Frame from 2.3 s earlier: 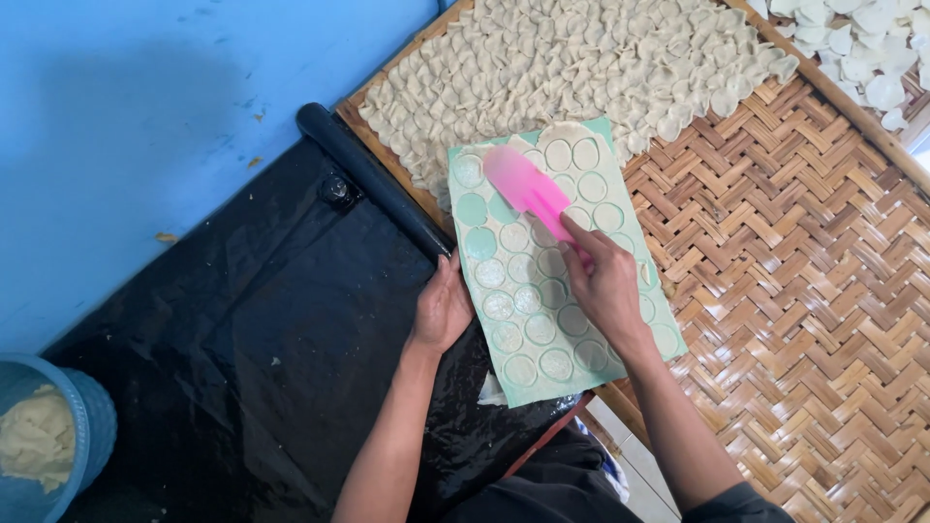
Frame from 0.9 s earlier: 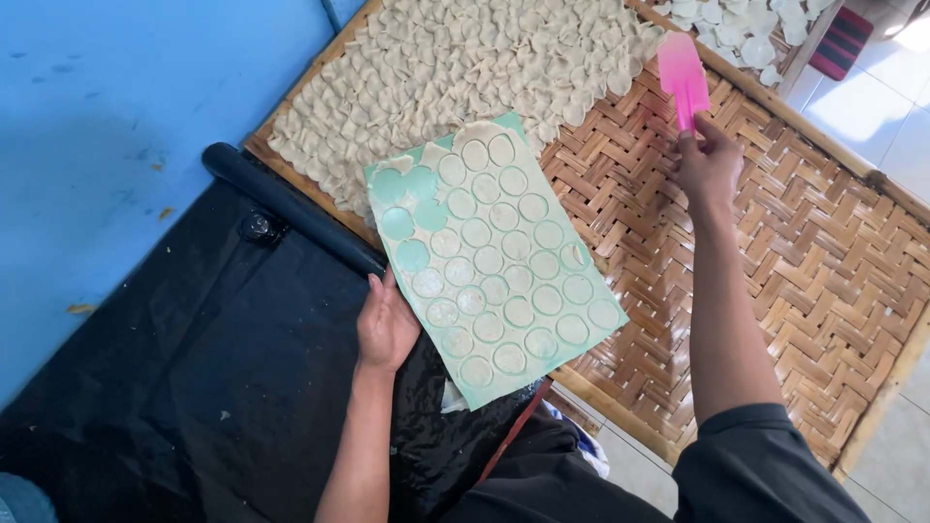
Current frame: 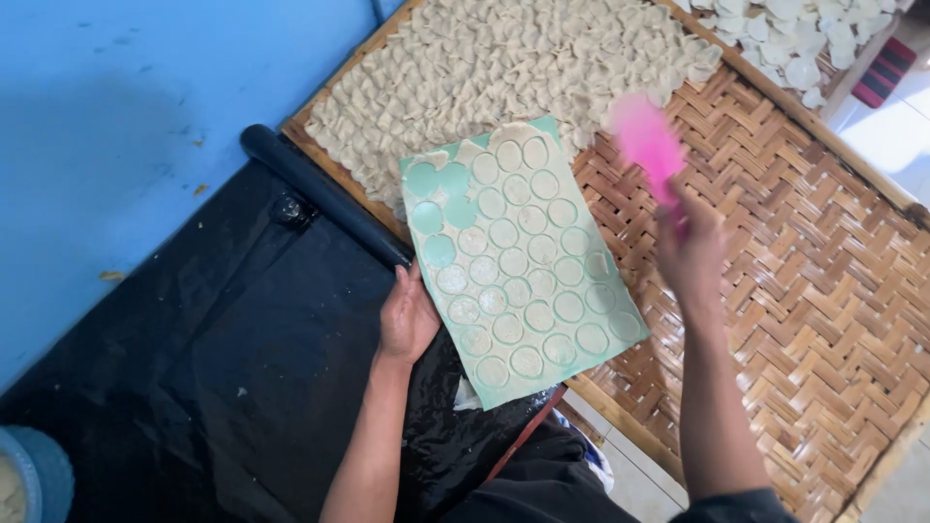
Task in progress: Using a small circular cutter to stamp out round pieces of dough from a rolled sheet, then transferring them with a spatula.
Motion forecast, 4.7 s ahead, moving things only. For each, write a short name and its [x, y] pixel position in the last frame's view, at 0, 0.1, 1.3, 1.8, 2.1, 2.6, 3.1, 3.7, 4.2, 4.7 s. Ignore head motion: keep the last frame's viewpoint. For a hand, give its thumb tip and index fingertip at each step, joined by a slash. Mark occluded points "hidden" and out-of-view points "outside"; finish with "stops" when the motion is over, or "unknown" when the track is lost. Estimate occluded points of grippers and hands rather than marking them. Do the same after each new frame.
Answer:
pink plastic spatula: [652, 148] [577, 192] [535, 221] [643, 153] [669, 127] [690, 140] [523, 230] [525, 248] [516, 255] [601, 184]
round dough piece: [491, 203] [491, 203] [493, 199] [627, 118] [657, 94] [665, 79] hidden hidden hidden hidden
round dough piece: [472, 241] [472, 241] [472, 241] [472, 241] [472, 241] [472, 241] [472, 241] [472, 241] [475, 238] [579, 149]
right hand: [668, 207]/[674, 182] [606, 250]/[607, 224] [574, 275]/[568, 250] [654, 216]/[659, 194] [674, 186]/[681, 164] [694, 194]/[709, 166] [569, 282]/[564, 254] [573, 294]/[566, 268] [563, 301]/[556, 275] [624, 251]/[621, 225]

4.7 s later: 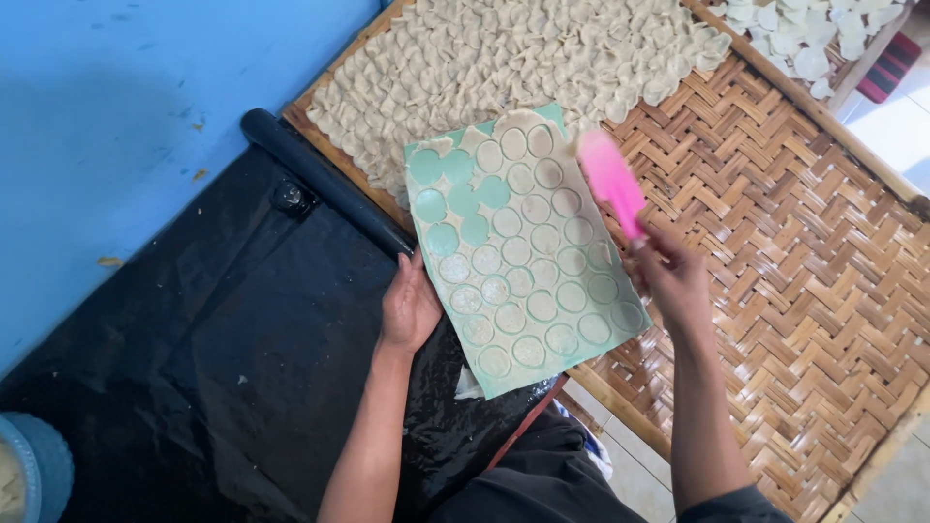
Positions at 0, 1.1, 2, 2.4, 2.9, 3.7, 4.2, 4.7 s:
pink plastic spatula: [613, 180] [693, 142] [518, 271] [507, 275] [580, 213] [740, 98] [750, 112] [566, 239]
round dough piece: [453, 267] [453, 267] [453, 267] [461, 266] [552, 178] [737, 60] hidden hidden
right hand: [633, 248]/[632, 222] [692, 208]/[705, 181] [569, 315]/[558, 288] [562, 319]/[551, 292] [618, 274]/[611, 252] [734, 157]/[746, 137] [749, 169]/[765, 142] [607, 293]/[605, 268]

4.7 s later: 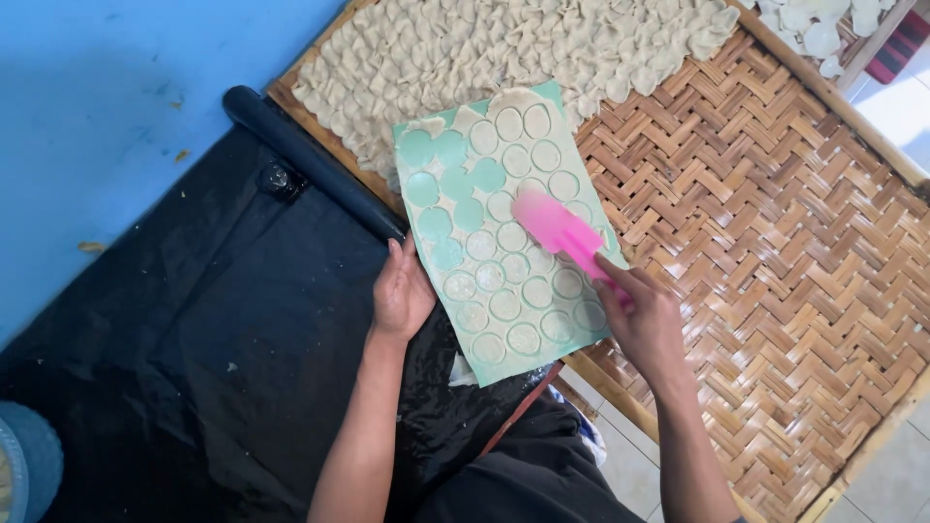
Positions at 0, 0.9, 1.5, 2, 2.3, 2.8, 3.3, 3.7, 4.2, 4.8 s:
pink plastic spatula: [558, 228] [563, 247] [558, 252] [668, 141] [714, 90] [720, 107] [597, 182] [563, 222] [555, 222] [557, 213]
round dough piece: [511, 237] [511, 237] [513, 232] [656, 102] [711, 54] hidden hidden hidden hidden hidden
round dough piece: [501, 206] [501, 206] [501, 206] [501, 206] [501, 206] [501, 206] [501, 206] [501, 206] [501, 206] [518, 186]
right hand: [599, 283]/[597, 257] [604, 298]/[602, 272] [600, 305]/[596, 281] [676, 210]/[680, 187] [710, 153]/[721, 134] [720, 160]/[735, 139] [637, 243]/[636, 217] [599, 280]/[601, 256] [592, 279]/[591, 253] [591, 276]/[587, 255]

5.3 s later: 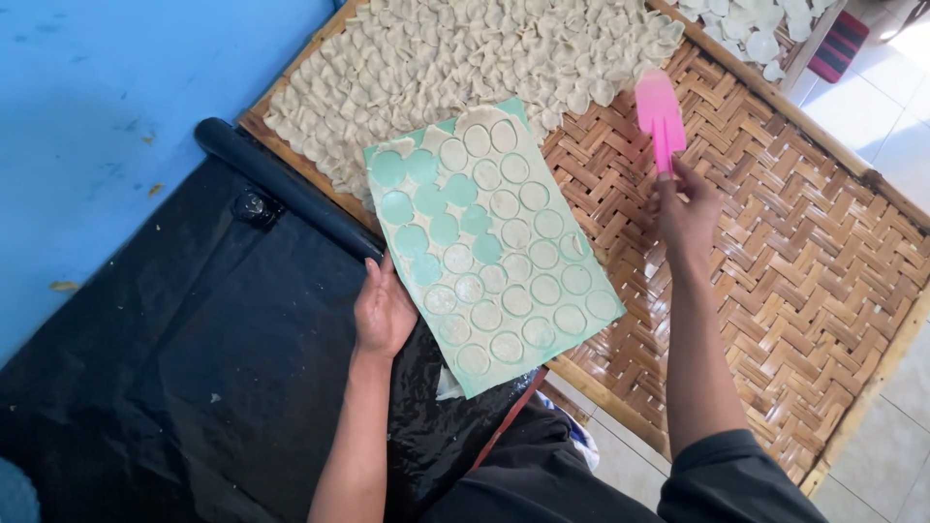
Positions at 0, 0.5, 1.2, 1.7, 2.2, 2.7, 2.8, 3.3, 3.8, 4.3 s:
pink plastic spatula: [661, 115] [669, 121] [511, 256] [511, 257] [504, 258] [618, 136] [629, 122] [641, 129] [575, 172] [550, 217]
round dough piece: [458, 257] [458, 257] [458, 257] [458, 257] [466, 244] [606, 102] [617, 90] hidden hidden hidden
right hand: [663, 178]/[671, 156] [673, 175]/[682, 155] [559, 297]/[552, 273] [562, 299]/[551, 274] [557, 302]/[548, 279] [629, 202]/[635, 175] [637, 188]/[646, 164] [646, 184]/[656, 162] [607, 228]/[606, 203] [585, 268]/[584, 242]

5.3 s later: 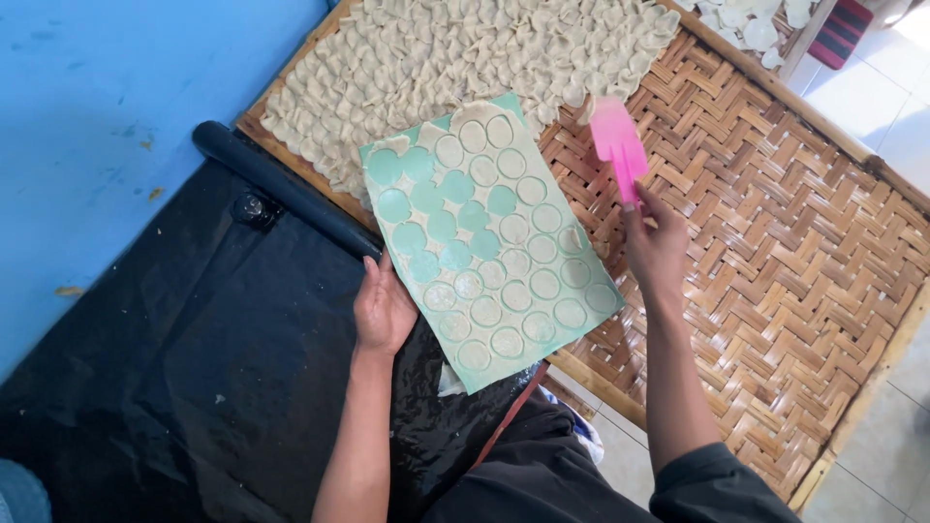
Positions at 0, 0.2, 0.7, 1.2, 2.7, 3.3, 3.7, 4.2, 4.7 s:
pink plastic spatula: [619, 142] [624, 123] [643, 138] [551, 227] [534, 192] [615, 145] [618, 154] [593, 156] [535, 173]
round dough piece: [602, 109] [612, 88] hidden hidden hidden hidden hidden hidden hidden
round dough piece: [484, 170] [484, 170] [484, 170] [484, 170] [504, 165] [600, 111] hidden hidden hidden
right hand: [628, 205]/[636, 181] [631, 186]/[639, 163] [648, 196]/[660, 170] [585, 279]/[587, 254] [570, 253]/[565, 232] [625, 207]/[631, 184] [631, 209]/[638, 187] [612, 217]/[618, 191] [566, 227]/[568, 202]

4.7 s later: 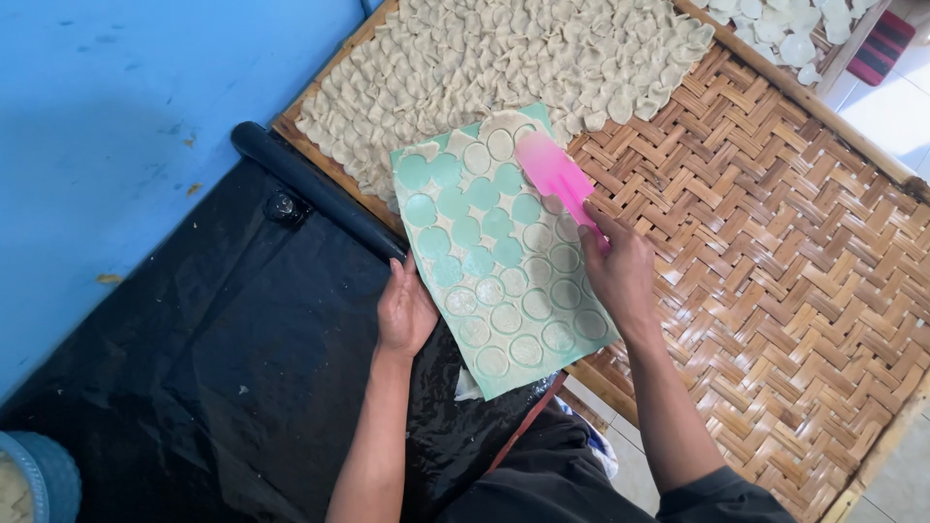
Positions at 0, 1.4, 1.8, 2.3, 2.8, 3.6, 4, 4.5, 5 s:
pink plastic spatula: [558, 174] [645, 155] [643, 159] [630, 162] [578, 175] [574, 164] [656, 152] [664, 165] [582, 184]
round dough piece: [500, 144] [637, 124] [631, 127] hidden hidden hidden hidden hidden hidden
round dough piece: [526, 139] [526, 139] [526, 139] [526, 139] [526, 139] [547, 133] [649, 119] hidden hidden
right hand: [587, 229]/[590, 204] [648, 221]/[659, 200] [650, 219]/[658, 199] [644, 225]/[651, 200] [601, 232]/[606, 206] [602, 231]/[599, 207] [664, 223]/[669, 203] [667, 225]/[680, 206] [614, 245]/[611, 223]

